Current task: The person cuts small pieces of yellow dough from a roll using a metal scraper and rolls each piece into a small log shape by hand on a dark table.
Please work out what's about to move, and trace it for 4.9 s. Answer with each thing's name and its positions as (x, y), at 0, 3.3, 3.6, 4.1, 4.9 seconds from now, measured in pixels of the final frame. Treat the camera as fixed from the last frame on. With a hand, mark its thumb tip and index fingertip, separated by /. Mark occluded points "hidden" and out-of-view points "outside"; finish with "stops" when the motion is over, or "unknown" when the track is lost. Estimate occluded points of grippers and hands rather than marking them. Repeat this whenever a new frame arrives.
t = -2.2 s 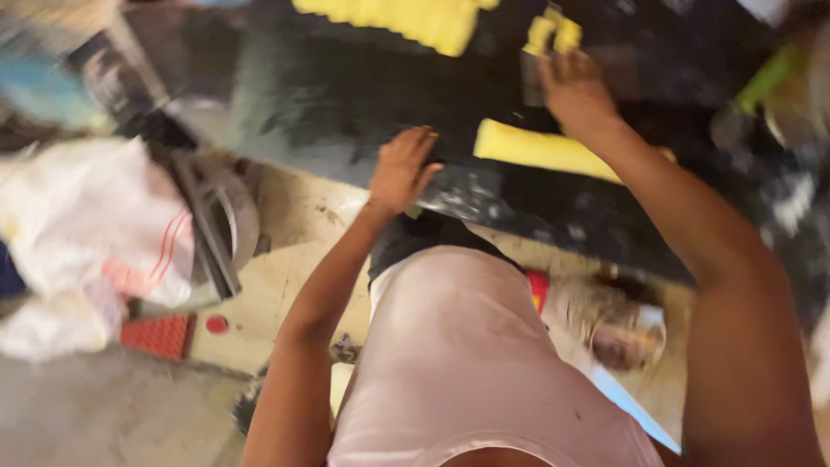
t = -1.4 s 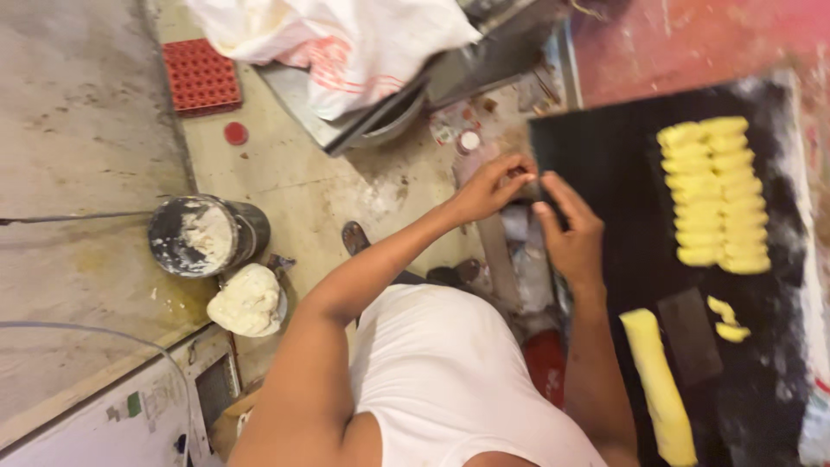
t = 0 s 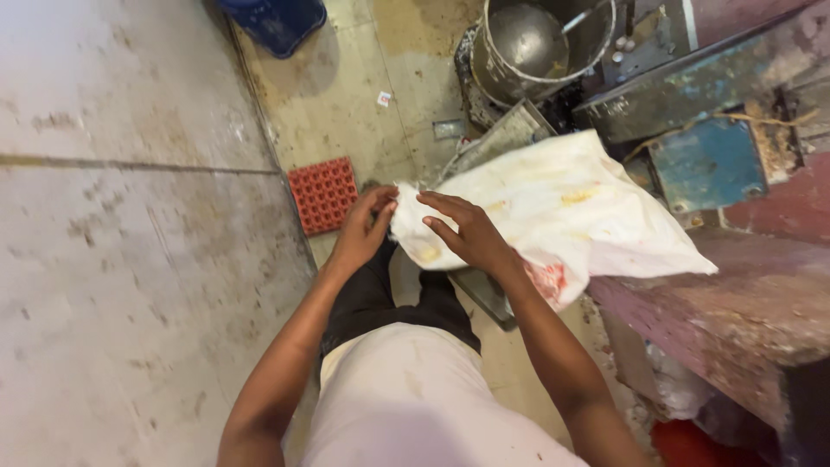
left hand: (393, 207)/(394, 193) outside outside outside (442, 188)/(472, 212)
right hand: (424, 222)/(418, 196) outside outside outside (199, 1)/outside

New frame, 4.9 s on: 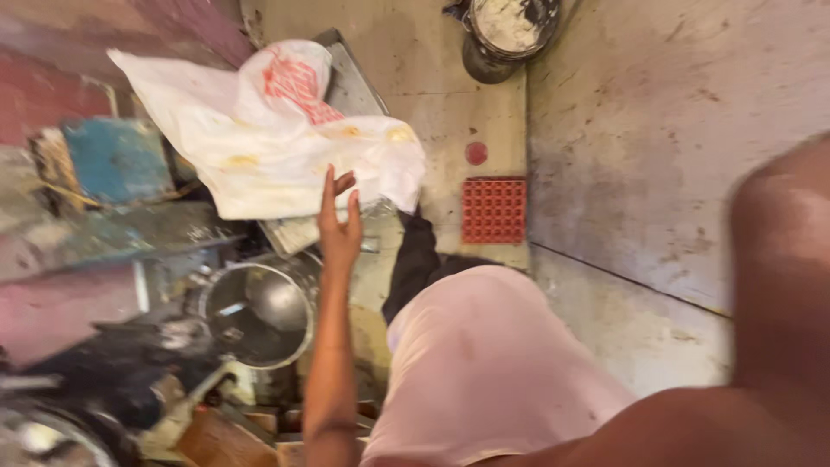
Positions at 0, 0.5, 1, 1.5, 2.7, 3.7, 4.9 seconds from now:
left hand: (354, 197)/(330, 168) (316, 56)/(296, 23) outside outside outside outside outside
right hand: (423, 383)/(338, 371) outside outside outside outside outside outside

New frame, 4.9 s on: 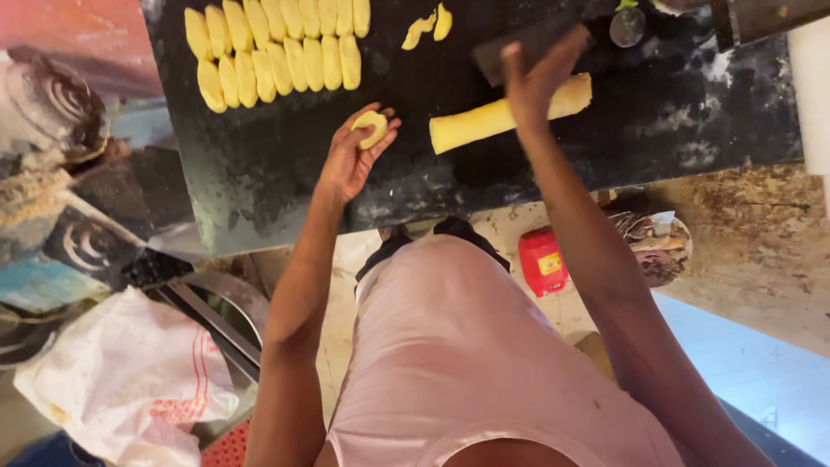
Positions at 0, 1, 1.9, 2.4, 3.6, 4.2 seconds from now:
metal dough scraper: (519, 54) hidden hidden hidden (534, 46) (534, 46)
small yellow dough piece: (370, 128) (376, 148) (357, 149) (363, 163) (366, 60) (362, 58)
left hand: (368, 127)/(376, 102) (335, 125)/(318, 96) (307, 125)/(315, 90) (317, 188)/(320, 170) (357, 117)/(350, 103) (352, 139)/(341, 113)
right hand: (507, 51)/(580, 23) (420, 121)/(406, 94) (384, 112)/(387, 71) (353, 146)/(357, 119) (367, 68)/(383, 37) (359, 55)/(361, 26)

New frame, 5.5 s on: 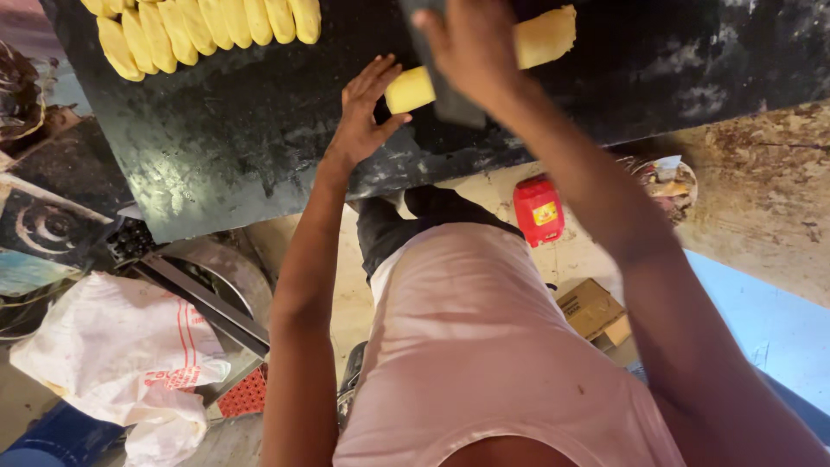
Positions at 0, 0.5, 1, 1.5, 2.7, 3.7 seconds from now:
metal dough scraper: (447, 71) (417, 97) (396, 68) (456, 11) hidden hidden
small yellow dough piece: hidden hidden hidden (320, 106) (279, 145) hidden
left hand: (407, 119)/(396, 62) (404, 120)/(399, 75) (400, 120)/(395, 78) (320, 102)/(324, 76) (227, 114)/(218, 75) (170, 184)/(189, 142)
right hand: (413, 21)/outside (396, 32)/(406, 25) (388, 28)/(402, 17) outside (336, 110)/(326, 68) (206, 133)/(220, 68)

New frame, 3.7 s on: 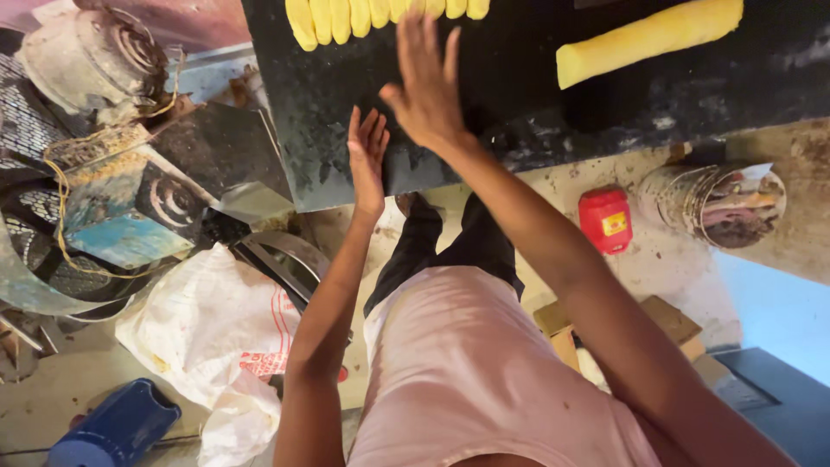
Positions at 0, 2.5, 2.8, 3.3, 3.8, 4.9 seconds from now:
metal dough scraper: hidden hidden (630, 34) (609, 18) outside hidden
small yellow dough piece: hidden hidden hidden hidden (539, 55) (504, 90)
left hand: (352, 141)/(358, 107) (583, 92)/(589, 30) (586, 87)/(590, 38) (581, 85)/(584, 40) (537, 59)/(537, 26) (464, 89)/(441, 46)

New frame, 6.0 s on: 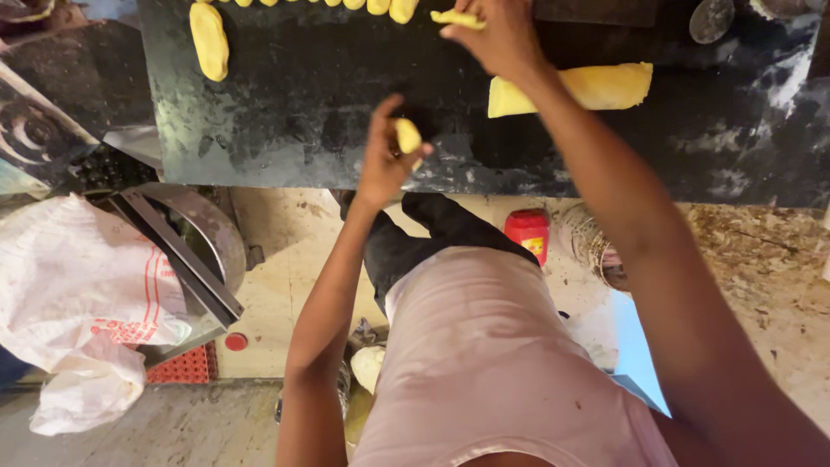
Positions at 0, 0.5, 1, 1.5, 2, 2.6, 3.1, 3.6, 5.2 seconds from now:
small yellow dough piece: (409, 139) (382, 88) (385, 91) (388, 100) (387, 104) (386, 108) (386, 111) hidden (231, 38)
left hand: (427, 148)/(398, 102) (381, 87)/(359, 64) (385, 89)/(371, 74) (369, 103)/(367, 85) (302, 132)/(312, 96) (319, 105)/(322, 55) (323, 105)/(336, 59) (302, 133)/(303, 107) (233, 71)/(205, 15)
right hand: (448, 31)/(465, 11) (404, 109)/(405, 100) (450, 74)/(460, 31) (400, 117)/(390, 89) (330, 82)/(329, 22) (426, 86)/(408, 46) (410, 87)/(408, 42) unknown

